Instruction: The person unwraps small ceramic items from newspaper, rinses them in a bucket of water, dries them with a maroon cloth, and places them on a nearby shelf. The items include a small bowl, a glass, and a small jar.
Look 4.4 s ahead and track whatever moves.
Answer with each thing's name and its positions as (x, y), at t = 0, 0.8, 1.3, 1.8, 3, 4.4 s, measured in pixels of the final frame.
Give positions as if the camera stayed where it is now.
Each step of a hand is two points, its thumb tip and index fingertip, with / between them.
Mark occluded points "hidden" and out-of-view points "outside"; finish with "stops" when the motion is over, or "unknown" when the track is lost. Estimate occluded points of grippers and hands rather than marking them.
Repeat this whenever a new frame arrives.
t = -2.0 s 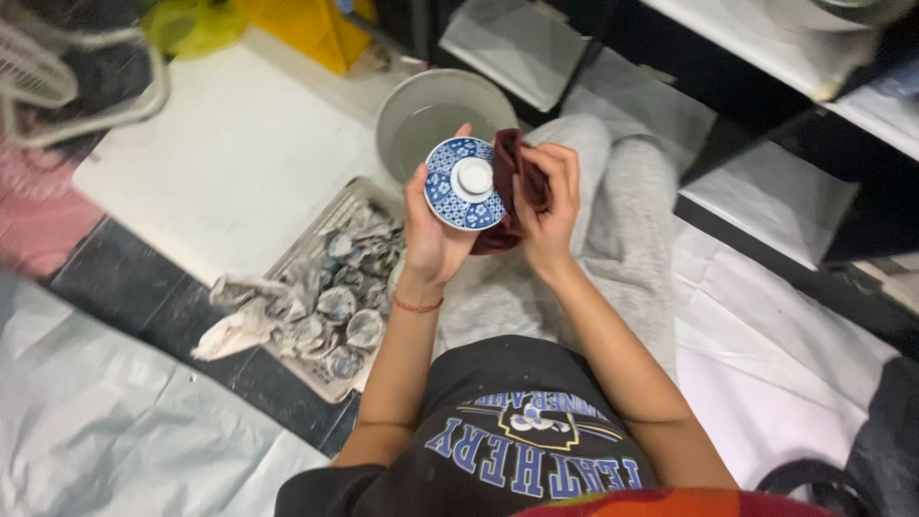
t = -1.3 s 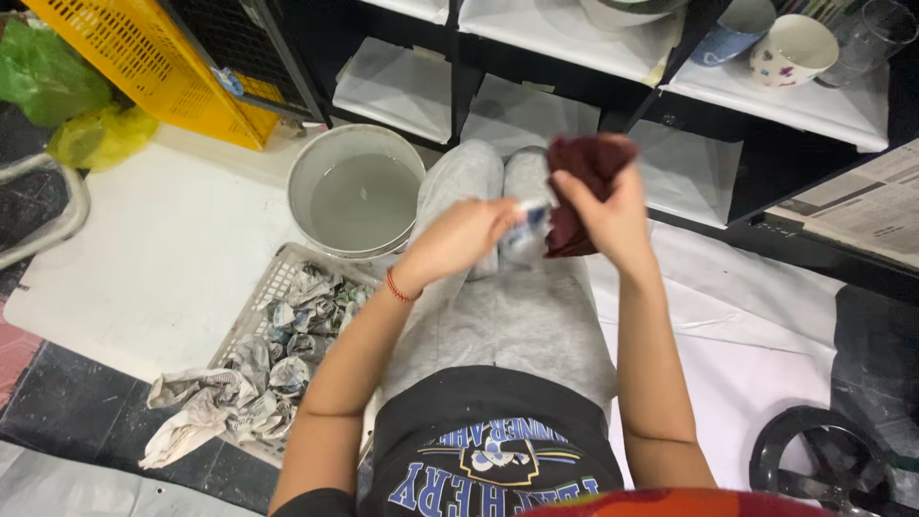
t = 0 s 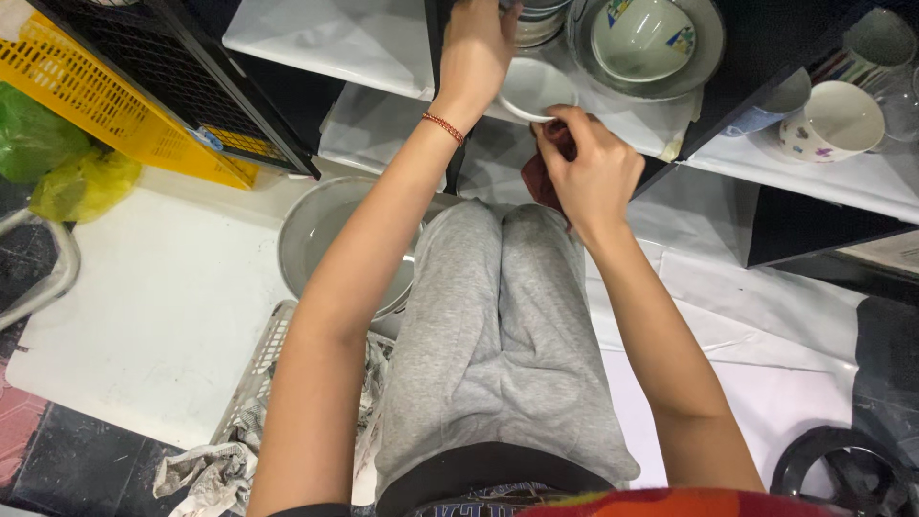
small blue and white ceramic bowl: (534, 90) (645, 18) hidden hidden outside hidden
maroon cloth: (543, 169) (641, 146) (591, 74) (565, 69) (439, 152) hidden
left hand: (516, 5)/(501, 4) (557, 10)/(505, 12) outside (537, 4)/outside (436, 138)/(425, 106) (321, 405)/(319, 403)
right hand: (540, 125)/(553, 114) (650, 60)/(672, 49) outside outside (457, 112)/(447, 100) (286, 393)/(283, 388)

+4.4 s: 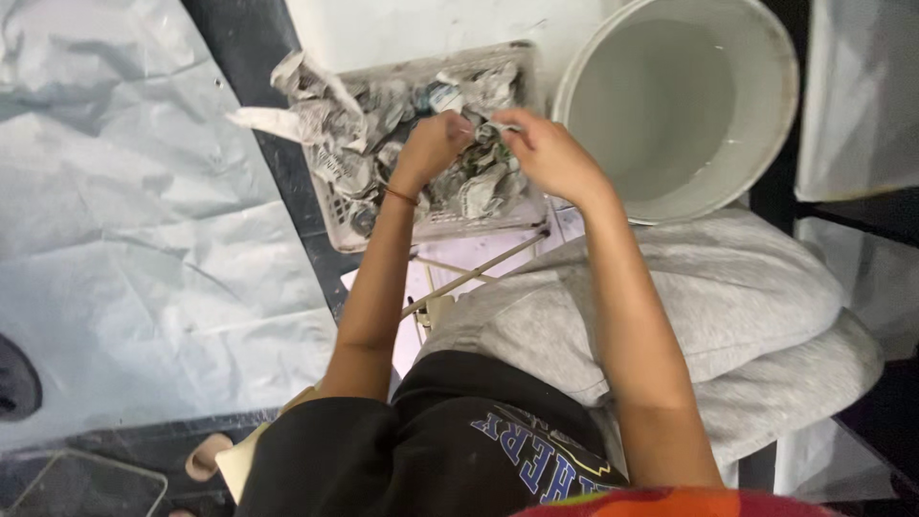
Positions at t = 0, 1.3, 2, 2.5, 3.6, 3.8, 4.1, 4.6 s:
clear glass with blue pattern: hidden hidden hidden hidden (384, 142) (405, 141) (458, 167) (431, 143)
crumpled newspaper wrapper: hidden (438, 149) (470, 138) (470, 137) (480, 141) (460, 170) (484, 150) (485, 166)
left hand: (467, 138)/(464, 131) (438, 163)/(434, 155) (476, 179)/(454, 155) (439, 150)/(446, 123) (374, 145)/(375, 140) (394, 155)/(399, 149) (450, 175)/(456, 169) (423, 158)/(427, 152)
right hand: (508, 138)/(501, 119) (488, 171)/(484, 142) (483, 169)/(484, 102) (487, 164)/(473, 100) (512, 145)/(514, 124) (501, 180)/(481, 130) (483, 183)/(508, 107) (496, 165)/(485, 125)

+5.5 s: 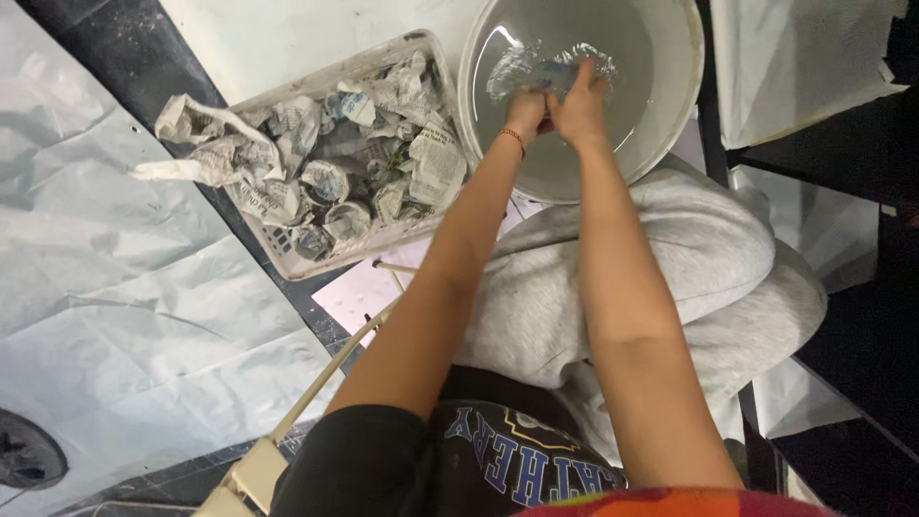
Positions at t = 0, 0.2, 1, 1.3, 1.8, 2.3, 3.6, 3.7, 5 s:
clear glass with blue pattern: (554, 78) (553, 90) (540, 86) (552, 96) (539, 86) (546, 66) (540, 74) (534, 77) (526, 84)
left hand: (547, 88)/(555, 89) (557, 94)/(565, 99) (530, 96)/(527, 91) (538, 103)/(525, 77) (526, 58)/(545, 67) (524, 44)/(538, 50) (533, 46)/(538, 47) (531, 46)/(540, 54) (515, 58)/(522, 69)
right hand: (550, 97)/(580, 60) (561, 100)/(576, 69) (566, 98)/(563, 84) (556, 112)/(564, 113) (548, 100)/(553, 112) (543, 51)/(534, 58) (547, 52)/(541, 54) (551, 52)/(540, 60) (550, 60)/(550, 68)

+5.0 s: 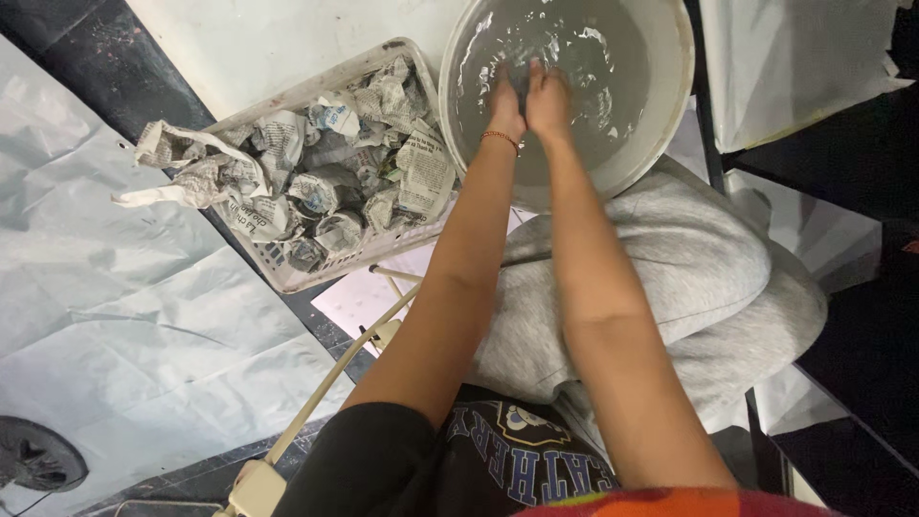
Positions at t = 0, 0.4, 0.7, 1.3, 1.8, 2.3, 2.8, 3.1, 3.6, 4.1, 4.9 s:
clear glass with blue pattern: (520, 79) (540, 84) (553, 72) (547, 61) (543, 71) (536, 70) (576, 26) (580, 21) (559, 47) (657, 41) (622, 88)
left hand: (507, 52)/(517, 62) (523, 59)/(526, 72) (539, 84)/(535, 74) (530, 84)/(517, 60) (539, 76)/(523, 62) (531, 80)/(532, 71) (545, 78)/outside (578, 84)/outside (552, 86)/outside (666, 26)/(676, 18) (625, 53)/(634, 50)
right hand: (542, 53)/(544, 61) (549, 91)/(557, 69) (573, 96)/(579, 82) (571, 71)/(572, 50) (554, 76)/(562, 64) (553, 79)/(548, 75) (577, 38)/(558, 20) (570, 51)/outside (554, 107)/(573, 61) outside unknown

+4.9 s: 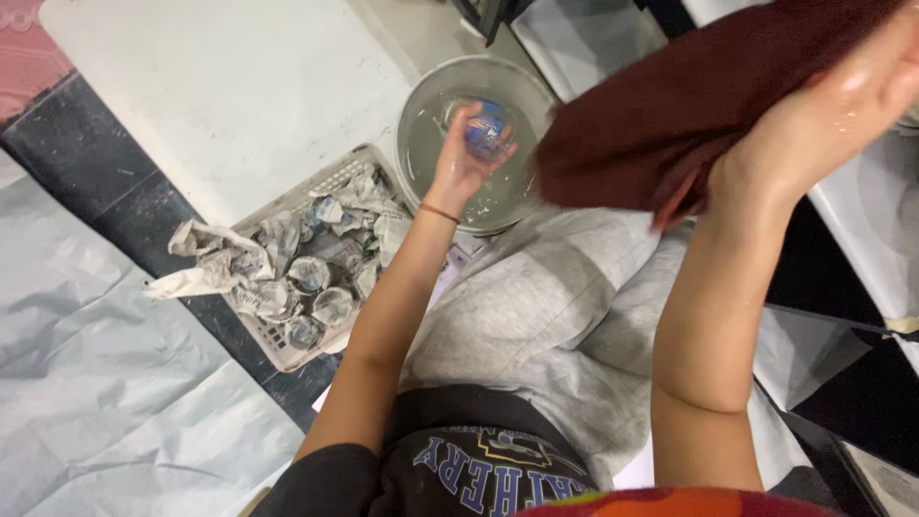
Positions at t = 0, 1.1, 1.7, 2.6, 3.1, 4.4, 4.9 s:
maroon cloth: (689, 118) (467, 230) (488, 269) (590, 375) (535, 429) outside outside
left hand: (474, 106)/(484, 111) (481, 219)/(499, 178) (405, 164)/(407, 132) (553, 328)/(567, 280) (489, 390)/(492, 341) outside/(520, 511) (551, 485)/(533, 461)
right hand: (889, 22)/outside (463, 235)/(532, 161) (506, 244)/(541, 199) (591, 373)/(625, 347) (540, 437)/(607, 381) outside/(545, 483) outside/(544, 466)

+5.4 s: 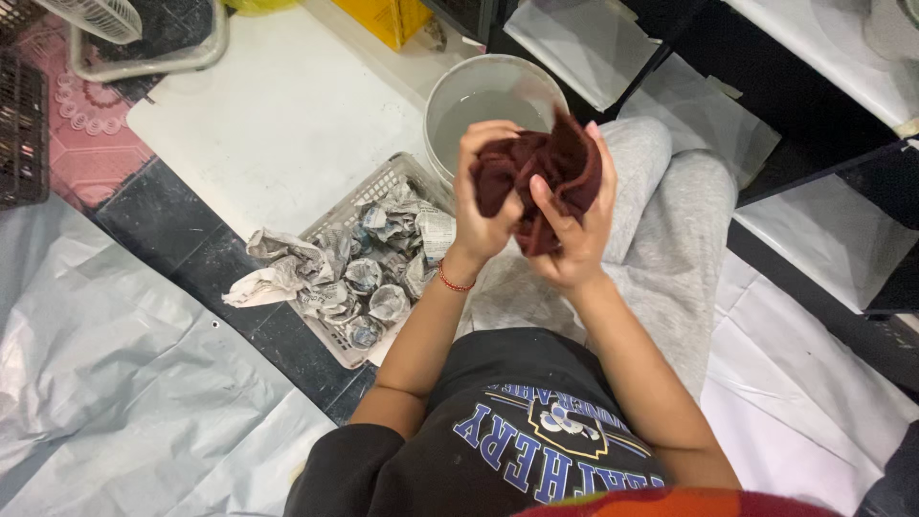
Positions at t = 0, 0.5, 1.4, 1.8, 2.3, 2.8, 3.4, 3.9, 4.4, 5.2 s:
maroon cloth: (536, 180) (560, 172) (523, 183) (527, 176) (480, 167) (596, 193) (573, 216) (596, 185) (558, 150) (558, 182)
clear glass with blue pattern: hidden (554, 163) (559, 190) (569, 179) (606, 178) (620, 189) (599, 207) (629, 204) (589, 177) (591, 194)
left hand: (535, 191)/(507, 138) (524, 174)/(513, 140) (505, 163)/(517, 137) (500, 160)/(514, 133) (462, 135)/(485, 116) (609, 167)/(578, 138) (560, 248)/(591, 209) (591, 259)/(596, 210) (534, 167)/(526, 128) (569, 216)/(559, 145)
right hand: (525, 230)/(535, 180) (551, 207)/(584, 173) (553, 224)/(572, 165) (584, 204)/(576, 157) (661, 189)/(593, 166) (654, 194)/(603, 155) (637, 211)/(609, 178) (648, 233)/(651, 181) (614, 208)/(603, 167) (589, 238)/(658, 180)

